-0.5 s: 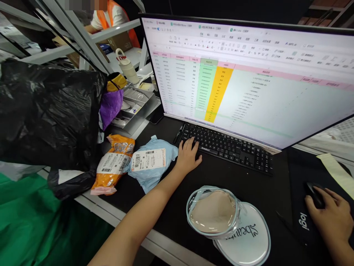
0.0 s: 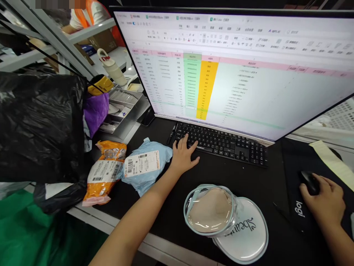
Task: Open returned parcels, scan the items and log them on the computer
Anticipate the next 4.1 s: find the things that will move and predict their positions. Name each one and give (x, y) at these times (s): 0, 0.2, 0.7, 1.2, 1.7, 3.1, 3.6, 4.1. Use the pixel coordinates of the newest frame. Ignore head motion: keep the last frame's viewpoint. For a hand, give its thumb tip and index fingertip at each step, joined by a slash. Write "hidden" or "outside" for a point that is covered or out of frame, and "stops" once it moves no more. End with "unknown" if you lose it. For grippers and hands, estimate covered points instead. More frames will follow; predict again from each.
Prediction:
black computer mouse: (310, 182) (308, 181) (313, 182) (312, 182) (320, 182) hidden hidden (310, 184)
left hand: (197, 157)/(196, 142) (197, 156)/(196, 143) (196, 155)/(196, 142) (195, 154)/(195, 142) (196, 153)/(195, 142) (195, 155)/(195, 144) (194, 155)/(194, 144) (188, 169)/(189, 163)
right hand: (301, 183)/(313, 174) (302, 183)/(314, 175) (305, 182)/(314, 175) (304, 182)/(311, 176) (278, 173)/(278, 163) unknown

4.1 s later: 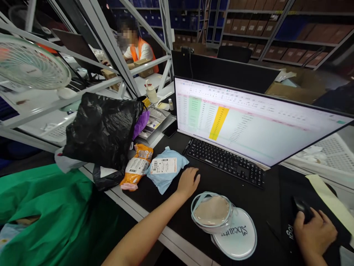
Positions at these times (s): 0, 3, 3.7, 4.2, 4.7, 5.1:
light blue mailer bag: (165, 168) (165, 168) (165, 168) (167, 164) (193, 216) (191, 215)
gray barcode scanner: outside outside outside outside outside (199, 225)
right hand: (302, 214)/(309, 207) outside outside outside outside (206, 265)/(207, 252)

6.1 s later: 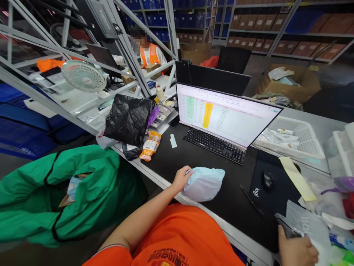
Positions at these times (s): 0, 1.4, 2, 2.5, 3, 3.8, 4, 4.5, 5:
light blue mailer bag: (203, 183) (199, 185) (197, 185) (194, 190) (199, 190) (205, 195) (203, 192) (205, 188) (216, 172)
round clear zip pouch with blue trim: hidden hidden hidden hidden hidden (207, 198) (203, 194) (200, 183) (189, 175)
beige adhesive bra: hidden hidden hidden hidden hidden (206, 199) (203, 195) (199, 183) (189, 179)
left hand: (191, 171)/(191, 174) (193, 187)/(194, 190) (194, 197)/(191, 198) (202, 205)/(196, 204) (198, 204)/(202, 203) (188, 189)/(184, 189) (186, 181)/(184, 183) (195, 177)/(194, 179) (184, 176)/(183, 168)
right hand: (281, 223)/(298, 229) (263, 179)/(269, 175) (194, 203)/(192, 194) (202, 202)/(204, 198) (208, 199)/(204, 200) (221, 203)/(223, 202) (219, 198)/(220, 200) (216, 193)/(212, 184) (217, 180)/(220, 177)

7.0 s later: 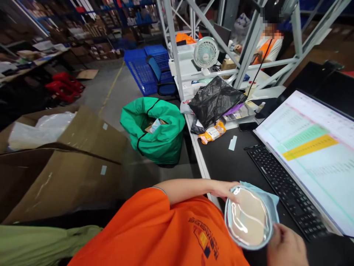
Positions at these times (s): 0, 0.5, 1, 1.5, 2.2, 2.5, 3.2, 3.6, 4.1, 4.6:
round clear zip pouch with blue trim: (248, 216) (247, 199) (262, 220) (257, 206) (256, 206) (253, 198) (257, 217) (267, 219) (265, 206) (288, 202)
beige adhesive bra: (248, 216) (246, 200) (247, 216) (244, 204) (250, 209) (273, 224) (271, 239) (277, 247) (247, 227) (246, 215)
left hand: (240, 205)/(247, 185) (252, 203)/(247, 170) (236, 228)/(265, 202) (240, 216)/(250, 187) (232, 211)/(247, 183) (242, 203)/(242, 173) (274, 229)/(287, 224) (257, 203)/(259, 195) (237, 192)/(233, 190) (244, 198)/(243, 195)
right hand: (277, 230)/(274, 223) (269, 198)/(267, 199) (268, 201)/(264, 204) (240, 212)/(252, 200) (251, 216)/(250, 205) (280, 236)/(284, 236) (273, 241)/(271, 239) (289, 261)/(283, 254) (264, 243)/(260, 240) (248, 232)/(246, 224)

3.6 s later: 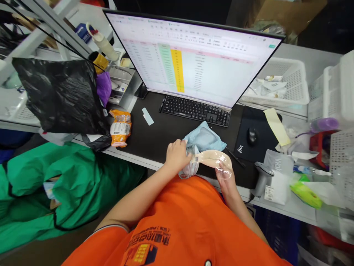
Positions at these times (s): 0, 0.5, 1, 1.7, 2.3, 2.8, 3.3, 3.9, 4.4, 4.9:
round clear zip pouch with blue trim: (189, 163) (181, 157) (187, 139) (187, 139) (187, 139) (187, 139) (187, 139) (181, 148) (171, 149) (173, 153)
beige adhesive bra: (213, 160) (195, 171) (189, 165) (190, 159) (190, 158) (190, 158) (197, 157) (184, 151) (174, 151) (177, 153)
left hand: (187, 151)/(186, 143) (171, 161)/(171, 160) (177, 160)/(177, 156) (161, 153)/(162, 156) (159, 152)/(159, 155) (161, 152)/(160, 154) (181, 159)/(182, 157) (186, 153)/(185, 149) (174, 155)/(170, 146) (178, 155)/(174, 141)
right hand: (220, 161)/(218, 158) (208, 166)/(208, 164) (200, 170)/(197, 166) (205, 158)/(205, 162) (211, 159)/(210, 162) (209, 158)/(210, 162) (206, 157)/(204, 149) (202, 152)/(200, 146) (183, 150)/(179, 148) (179, 153)/(181, 154)

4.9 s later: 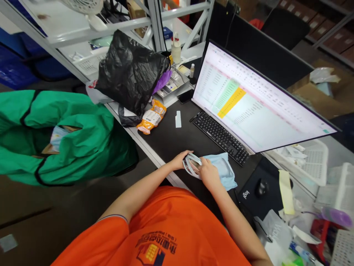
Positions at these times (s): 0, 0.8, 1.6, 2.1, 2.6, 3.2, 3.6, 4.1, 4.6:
round clear zip pouch with blue trim: (193, 166) (196, 186) (198, 202) (202, 201) (208, 208) (208, 216) (205, 213) (202, 208) (191, 190)
beige adhesive bra: (194, 167) (194, 187) (195, 201) (197, 200) (201, 205) (204, 213) (200, 210) (198, 205) (187, 187)
left hand: (194, 170)/(194, 154) (196, 195)/(194, 175) (203, 208)/(203, 184) (203, 203)/(205, 171) (204, 215)/(210, 171) (206, 222)/(203, 200) (199, 218)/(200, 197) (202, 203)/(199, 188) (192, 173)/(188, 173)
right hand: (197, 168)/(197, 170) (204, 184)/(202, 186) (205, 195)/(203, 191) (217, 213)/(211, 204) (207, 220)/(214, 211) (233, 215)/(223, 204) (208, 200)/(205, 198) (220, 195)/(220, 197) (207, 201)/(205, 203)

